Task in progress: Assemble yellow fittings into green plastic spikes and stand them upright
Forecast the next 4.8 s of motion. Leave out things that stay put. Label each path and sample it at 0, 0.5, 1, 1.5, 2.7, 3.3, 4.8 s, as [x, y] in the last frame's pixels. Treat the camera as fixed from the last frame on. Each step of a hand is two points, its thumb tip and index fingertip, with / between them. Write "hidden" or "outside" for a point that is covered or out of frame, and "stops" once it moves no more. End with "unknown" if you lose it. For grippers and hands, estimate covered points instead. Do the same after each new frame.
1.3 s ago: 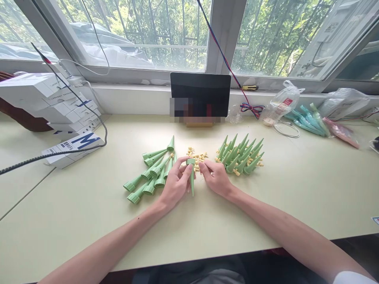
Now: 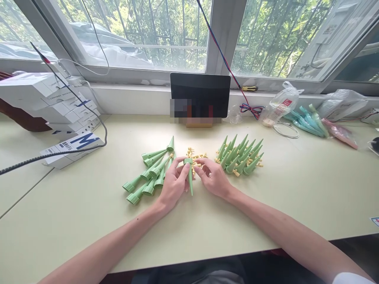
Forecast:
right hand: [195, 167]/[194, 163] [197, 168]/[198, 174] [198, 167]/[203, 178] [199, 166]/[200, 181] [196, 170]/[202, 180] [196, 171]/[199, 176] [196, 166]/[202, 178]

